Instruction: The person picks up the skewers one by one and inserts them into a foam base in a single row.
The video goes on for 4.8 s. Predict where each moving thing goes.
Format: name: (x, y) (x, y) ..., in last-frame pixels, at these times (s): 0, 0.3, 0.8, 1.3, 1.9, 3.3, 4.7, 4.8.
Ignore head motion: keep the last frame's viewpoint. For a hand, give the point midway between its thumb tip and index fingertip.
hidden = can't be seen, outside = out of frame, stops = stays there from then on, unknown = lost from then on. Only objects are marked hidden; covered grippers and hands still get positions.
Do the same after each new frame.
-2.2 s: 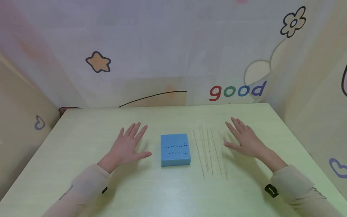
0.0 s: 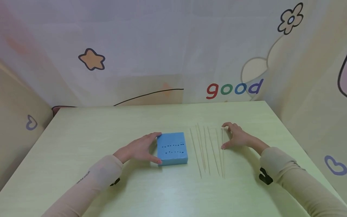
thin bamboo skewer: (223, 153) (225, 151) (227, 147) (224, 138) (214, 128) (179, 123) (162, 127) (163, 127)
right hand: (220, 134) (223, 131) (226, 124) (225, 115) (213, 121) (179, 119) (163, 123) (163, 123)

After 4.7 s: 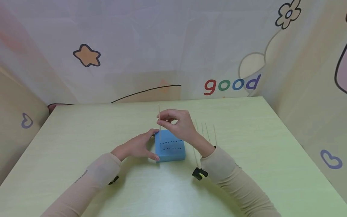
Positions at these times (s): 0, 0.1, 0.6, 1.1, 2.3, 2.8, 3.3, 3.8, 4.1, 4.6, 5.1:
right hand: (161, 120) (161, 120) (160, 123) (161, 124) (202, 127) (214, 132) (213, 130) (214, 131) (217, 128) stops

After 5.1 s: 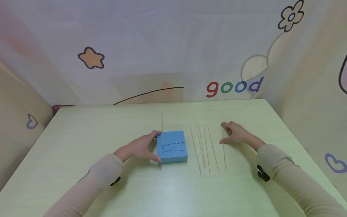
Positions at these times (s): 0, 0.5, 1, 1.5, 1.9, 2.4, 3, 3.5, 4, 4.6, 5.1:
thin bamboo skewer: (223, 148) (227, 145) (227, 137) (223, 127) (219, 122) (216, 117) (201, 115) (185, 115) (173, 121) (167, 126) (166, 129)
right hand: (219, 131) (223, 128) (224, 117) (222, 109) (219, 105) (217, 101) (203, 102) (184, 106) (174, 112) (169, 117) (166, 120)

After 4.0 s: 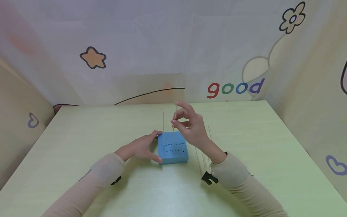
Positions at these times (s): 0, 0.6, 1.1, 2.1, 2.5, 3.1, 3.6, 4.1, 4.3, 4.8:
thin bamboo skewer: (175, 121) (168, 126) (167, 129) stops
thin bamboo skewer: (211, 139) (211, 139) (211, 139) (211, 139) (211, 139) (211, 139) (211, 139) (218, 147) stops
right hand: (175, 112) (170, 117) (167, 120) (184, 122) (198, 121) (210, 128) (210, 132) (210, 134) (211, 133) (213, 127)

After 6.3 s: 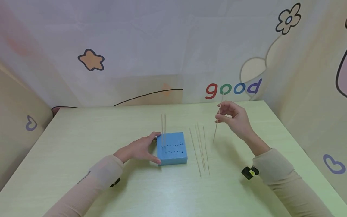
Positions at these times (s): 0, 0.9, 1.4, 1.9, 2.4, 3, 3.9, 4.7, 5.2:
thin bamboo skewer: (218, 119) (206, 117) (192, 117) (179, 122) (170, 124) (168, 127) (168, 131) stops
right hand: (215, 111) (205, 111) (190, 114) (178, 118) (170, 121) (168, 125) (175, 130) (200, 132) (203, 133)

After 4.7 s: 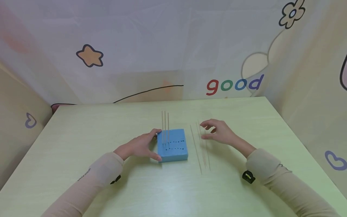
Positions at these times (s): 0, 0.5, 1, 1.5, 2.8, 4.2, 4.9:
thin bamboo skewer: (207, 147) (207, 147) (207, 149) (209, 148) (211, 137) (186, 120) (171, 119)
right hand: (201, 129) (204, 130) (205, 133) (206, 131) (210, 113) (189, 111) (177, 114)

